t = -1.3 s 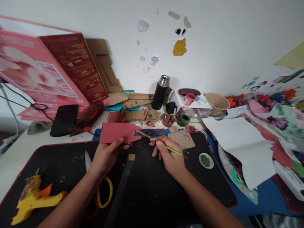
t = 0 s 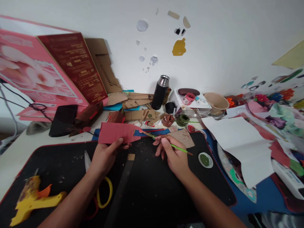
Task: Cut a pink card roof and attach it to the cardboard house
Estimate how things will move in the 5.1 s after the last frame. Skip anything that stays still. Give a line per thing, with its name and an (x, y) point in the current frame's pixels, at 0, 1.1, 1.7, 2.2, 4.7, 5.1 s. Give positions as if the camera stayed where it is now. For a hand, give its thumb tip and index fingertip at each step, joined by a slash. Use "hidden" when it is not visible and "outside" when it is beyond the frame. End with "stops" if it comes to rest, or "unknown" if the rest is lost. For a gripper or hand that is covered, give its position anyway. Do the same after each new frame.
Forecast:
pink notched card piece: (118, 133) (119, 132) (119, 133) (119, 133) (128, 140) (128, 140)
green paintbrush with pink tip: (166, 142) (165, 143) (164, 145) (164, 145) hidden (211, 92)
left hand: (125, 137)/(122, 137) (125, 137)/(123, 136) (126, 138)/(122, 135) (126, 138)/(122, 135) (130, 145)/(129, 154) (130, 145)/(129, 153)

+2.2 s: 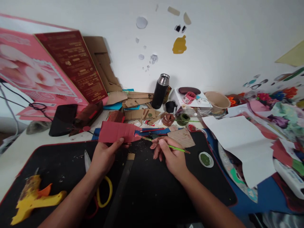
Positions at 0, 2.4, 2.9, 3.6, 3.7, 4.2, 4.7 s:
pink notched card piece: (118, 132) (127, 139) (127, 139) (131, 139) (133, 140) stops
green paintbrush with pink tip: (164, 144) hidden (212, 91) stops
left hand: (125, 138)/(122, 134) (130, 144)/(129, 153) (129, 144)/(129, 152) (131, 144)/(130, 146) (132, 145)/(131, 145) stops

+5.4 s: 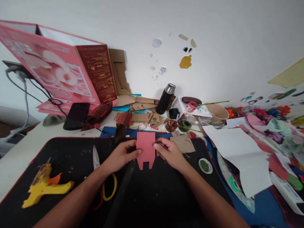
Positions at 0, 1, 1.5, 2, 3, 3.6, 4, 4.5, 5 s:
pink notched card piece: (146, 148) (153, 145) (153, 145) (155, 146) (150, 148) (147, 149) (147, 145) stops
yellow hot glue gun: (41, 186) (41, 186) (41, 186) (41, 186) (41, 186) (41, 186) (49, 185) (68, 175) (89, 164)
small painted cardboard house: (123, 125) (123, 124) (126, 126) (126, 131) stops
left hand: (144, 151)/(145, 150) (120, 134)/(117, 127) (122, 135)/(117, 132) (125, 143)/(125, 141) (127, 147)/(127, 146) (91, 155)/(95, 152) (52, 172)/(29, 181) unknown
right hand: (153, 144)/(152, 147) (158, 142)/(158, 148) (158, 143)/(158, 150) (160, 144)/(160, 150) (155, 142)/(160, 152) (149, 141)/(157, 152) (155, 140)/(158, 146) (143, 157)/(145, 165) (112, 191)/(115, 167)

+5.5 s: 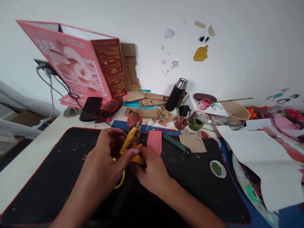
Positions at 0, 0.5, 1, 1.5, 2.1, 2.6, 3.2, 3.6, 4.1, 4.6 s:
yellow hot glue gun: (131, 142) (154, 140) (154, 141) (157, 138) (157, 132) (159, 130) (161, 132) (162, 134) (158, 136) (154, 137)
small painted cardboard house: (134, 121) (134, 121) (134, 121) (135, 124) (129, 120) (129, 120) (128, 117) (131, 121) (132, 122) (130, 125)
left hand: (134, 147)/(121, 135) (135, 147)/(135, 144) (130, 132)/(127, 120) (136, 126)/(135, 108) (129, 117)/(126, 108) (125, 117)/(121, 108) (123, 114)/(118, 105) (129, 119)/(126, 109) (132, 120)/(129, 108) (134, 123)/(133, 111)
right hand: (131, 162)/(131, 155) (147, 153)/(147, 157) (145, 150)/(138, 148) (149, 147)/(140, 145) (149, 138)/(141, 140) (150, 137)/(141, 139) (153, 138)/(147, 147) (155, 139)/(147, 138) (151, 141)/(144, 144) (148, 142)/(150, 156)

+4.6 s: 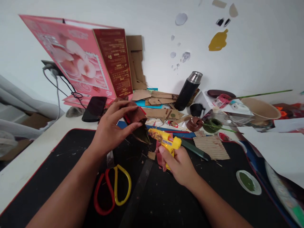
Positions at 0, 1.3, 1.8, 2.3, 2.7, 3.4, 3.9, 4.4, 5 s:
yellow hot glue gun: (165, 140) (158, 147) (155, 152) (152, 154) (149, 156) (146, 161) (147, 163) (150, 161) (150, 162)
small painted cardboard house: (138, 124) (131, 135) (129, 135) (127, 139) (124, 141) (124, 144) stops
left hand: (142, 122)/(141, 107) (138, 123)/(138, 111) (146, 127)/(146, 123) (144, 128)/(144, 125) (144, 131)/(145, 125) (145, 136)/(146, 130) (146, 137)/(145, 132) stops
right hand: (160, 146)/(161, 163) (153, 155)/(153, 160) (150, 161)/(154, 164) (148, 161)/(154, 167) (145, 163)/(152, 170) (143, 168)/(144, 167) (145, 169)/(150, 170) (148, 168)/(150, 168) (148, 168)/(150, 168)

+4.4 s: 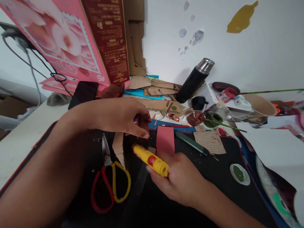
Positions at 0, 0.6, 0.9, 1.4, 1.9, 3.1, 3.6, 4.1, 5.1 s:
yellow hot glue gun: (151, 160) (151, 160) (153, 162) (156, 161) (157, 160) (163, 159) (165, 159) (168, 159) (170, 159)
small painted cardboard house: (125, 142) (124, 142) (124, 141) (126, 140) (128, 139) (130, 138) stops
left hand: (149, 136)/(146, 130) (148, 136)/(145, 129) (148, 134)/(147, 127) (149, 133)/(147, 126) (150, 131)/(147, 126) stops
right hand: (150, 168)/(151, 166) (150, 168)/(151, 166) (153, 168)/(154, 168) (154, 168)/(153, 166) (156, 168)/(159, 172) (161, 166)/(166, 173) (163, 166)/(167, 174) (164, 166)/(165, 171) (167, 165)/(163, 166)

